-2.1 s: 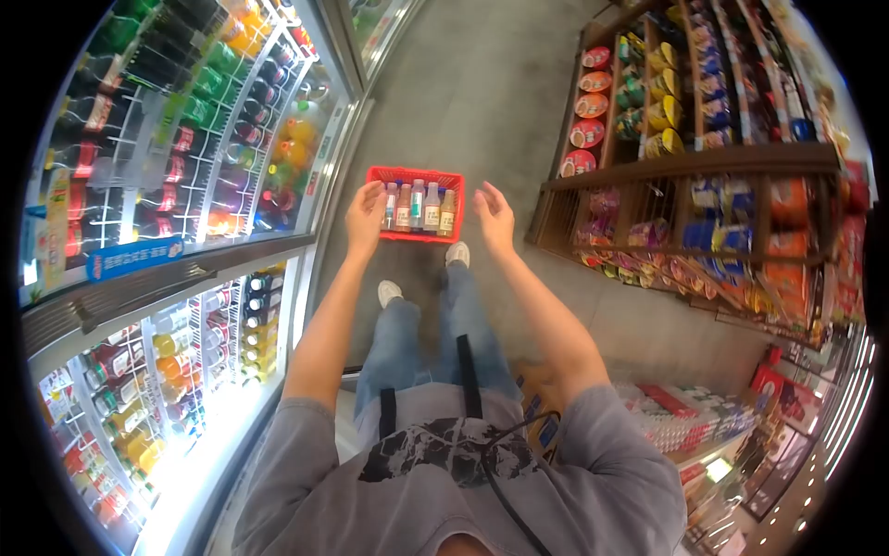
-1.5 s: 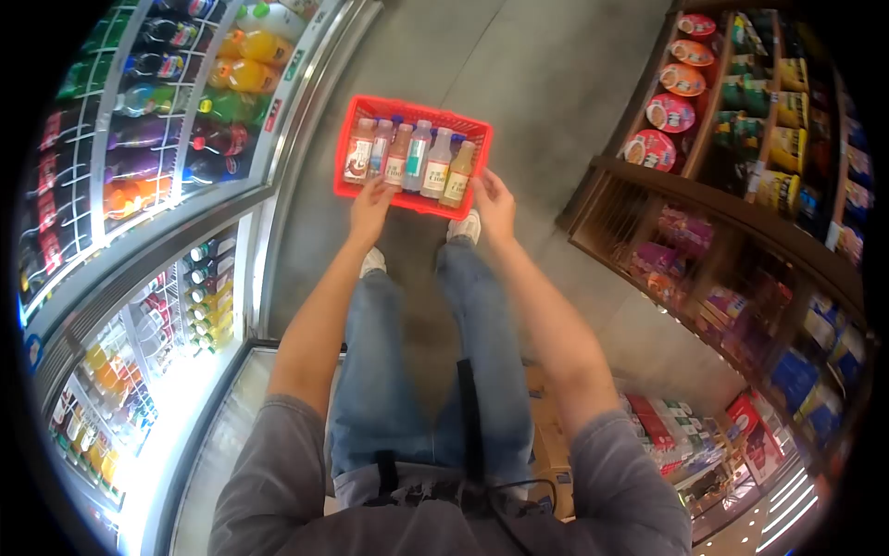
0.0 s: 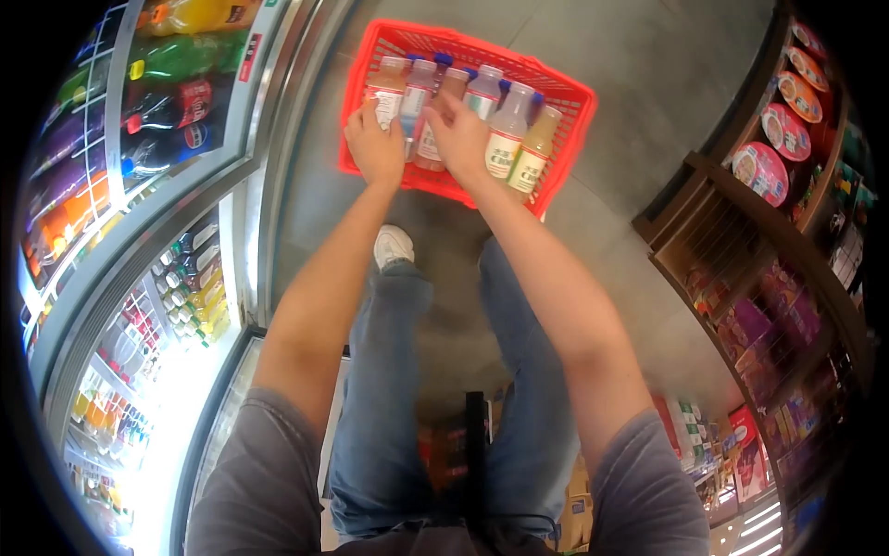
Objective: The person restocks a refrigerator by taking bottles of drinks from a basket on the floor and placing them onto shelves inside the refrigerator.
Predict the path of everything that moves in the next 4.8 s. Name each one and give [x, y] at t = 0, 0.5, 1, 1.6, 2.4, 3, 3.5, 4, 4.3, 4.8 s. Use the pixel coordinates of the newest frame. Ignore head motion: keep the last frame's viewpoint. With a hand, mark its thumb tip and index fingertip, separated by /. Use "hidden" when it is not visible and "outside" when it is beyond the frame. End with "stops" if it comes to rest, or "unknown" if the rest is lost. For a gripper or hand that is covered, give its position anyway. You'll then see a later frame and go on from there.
pale amber tea bottle with white and red label: [385, 95] [384, 100] [380, 117] [357, 179] hidden hidden hidden hidden hidden hidden
left hand: [395, 118]/[376, 100] [378, 116]/[364, 107] [367, 134]/[358, 124] [323, 214]/[326, 204] unknown
right hand: [426, 113]/[444, 93] [382, 107]/[400, 100] [379, 118]/[386, 114] [356, 218]/[371, 159] unknown

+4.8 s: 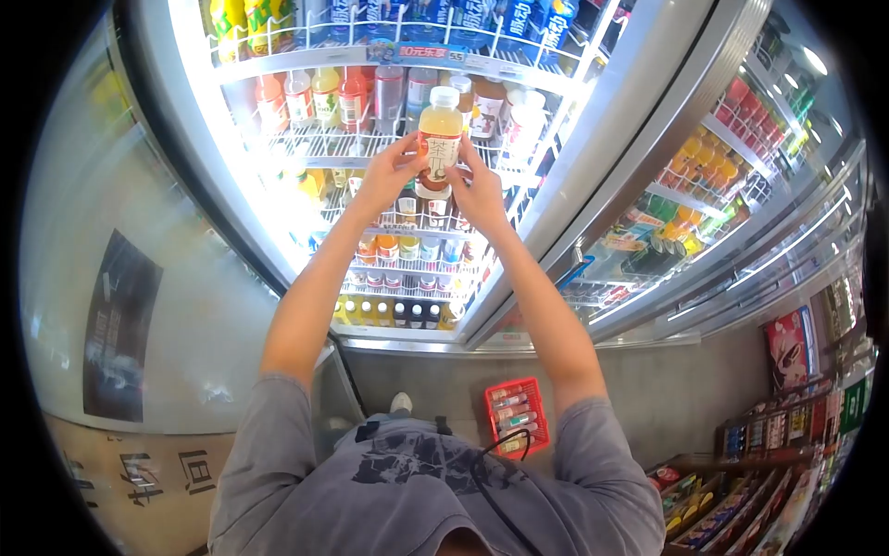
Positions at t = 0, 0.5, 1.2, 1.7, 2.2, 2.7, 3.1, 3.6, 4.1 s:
pale amber tea bottle with white and red label: [439, 139] [464, 131] [481, 110] [497, 110] [490, 116] [488, 123] stops
left hand: [425, 160]/[419, 132] [451, 160]/[445, 123] [471, 130]/[465, 102] [482, 127]/[480, 97] [484, 130]/[481, 104] [478, 131]/[474, 113] [505, 186]/[503, 173] [647, 320]/[657, 309] [632, 396]/[641, 381]
right hand: [448, 171]/[466, 134] [470, 161]/[493, 123] [487, 139]/[507, 108] [498, 130]/[516, 108] [492, 129]/[507, 100] [506, 144]/[519, 117] [527, 218]/[544, 183] [656, 340]/[673, 322] [645, 430]/[658, 423]

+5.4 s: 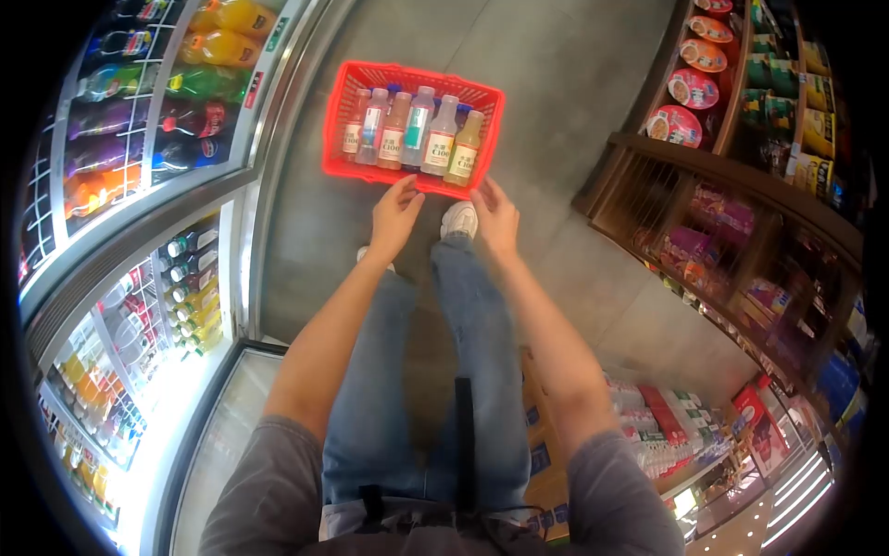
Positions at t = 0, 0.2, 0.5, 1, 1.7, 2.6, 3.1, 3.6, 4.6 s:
cloudy white C100 drink bottle: [440, 136] [440, 136] [440, 136] [441, 133] [447, 143] outside hidden hidden hidden
left hand: [420, 195]/[412, 177] [429, 168]/[419, 154] [437, 153]/[426, 140] [446, 158]/[431, 138] [451, 166]/[441, 146] outside/[236, 510] unknown

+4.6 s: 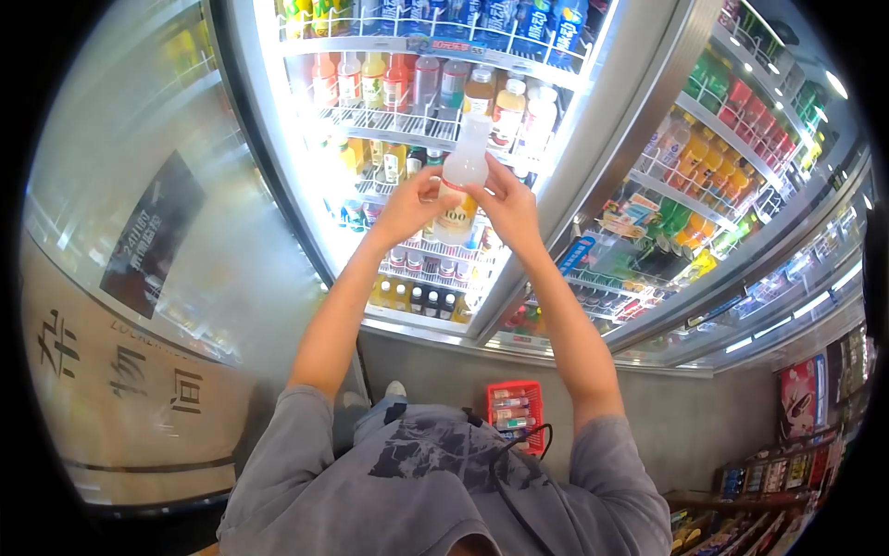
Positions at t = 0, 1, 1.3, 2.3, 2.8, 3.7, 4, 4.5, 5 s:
cloudy white C100 drink bottle: [461, 181] [369, 86] [370, 75] [372, 82] [379, 81] [402, 84] hidden hidden hidden
left hand: [457, 201]/[452, 174] [375, 105]/[369, 86] [378, 99]/[372, 77] [377, 101]/[372, 84] [386, 94]/[380, 84] [506, 143]/[501, 117] [635, 282]/[641, 262] [650, 385]/[657, 375] [580, 408]/[583, 401]
right hand: [468, 188]/[486, 156] [379, 98]/[393, 73] [381, 94]/[396, 67] [381, 94]/[391, 70] [384, 90]/[399, 73] [540, 194]/[551, 175] [662, 344]/[666, 332] [655, 445]/[657, 441] [595, 447]/[595, 446]

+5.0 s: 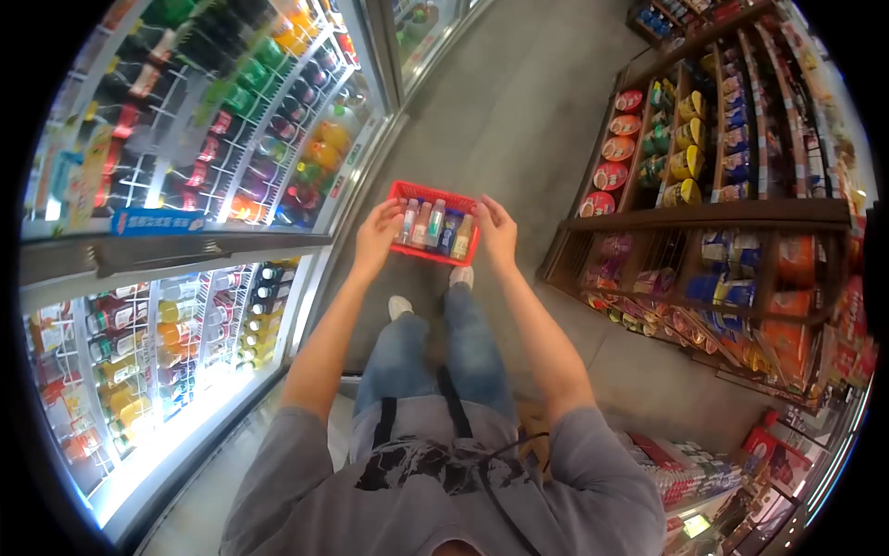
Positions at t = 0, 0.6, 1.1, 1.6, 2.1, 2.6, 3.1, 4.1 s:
yellow-green C100 drink bottle: [461, 238] [461, 238] [461, 238] [463, 237] [461, 237] [450, 232] [429, 213] [304, 291]
left hand: [400, 218]/[396, 201] [456, 238]/[451, 229] [454, 237]/[450, 230] [465, 249]/[454, 243] [463, 255]/[456, 248] [450, 249]/[451, 240] [428, 235]/[428, 219] [320, 349]/[309, 301]
right hand: [481, 207]/[482, 198] [489, 233]/[491, 230] [474, 220]/[476, 219] [461, 217]/[465, 212] [461, 218]/[462, 213] [453, 217]/[449, 215] [433, 195]/[429, 192] [275, 259]/[276, 244]

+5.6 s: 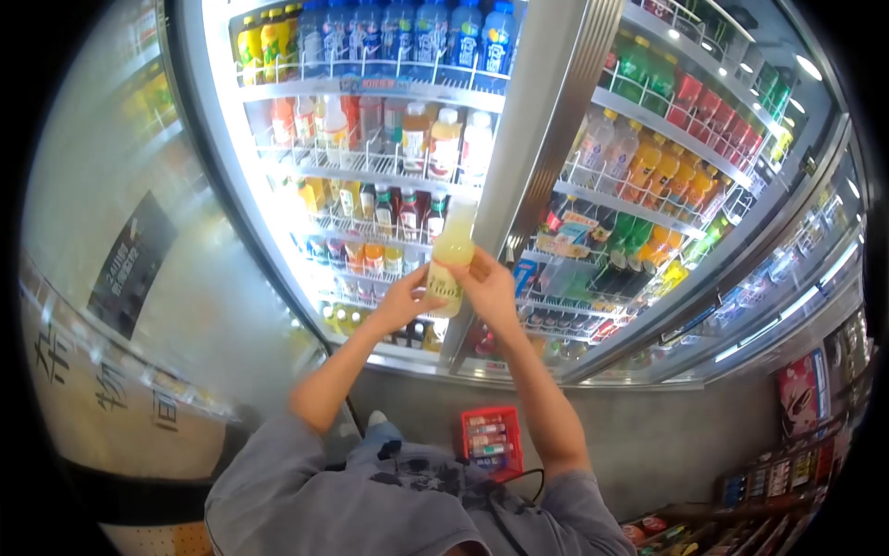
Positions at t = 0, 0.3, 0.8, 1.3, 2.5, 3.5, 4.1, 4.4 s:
yellow-green C100 drink bottle: [450, 260] [382, 230] [279, 166] [274, 116] [295, 122] [311, 122] hidden hidden
left hand: [442, 302]/[437, 265] [388, 273]/[381, 241] [295, 200]/[283, 176] [290, 145]/[281, 124] [299, 141]/[294, 126] [362, 164]/[367, 158] [563, 348]/[569, 342] [571, 394]/[576, 392]
right hand: [455, 266]/[463, 245] [391, 241]/[397, 222] [282, 180]/[288, 157] [279, 132]/[289, 104] [295, 135]/[310, 118] [394, 207]/[403, 191] [580, 402]/[578, 390] [580, 459]/[579, 451]

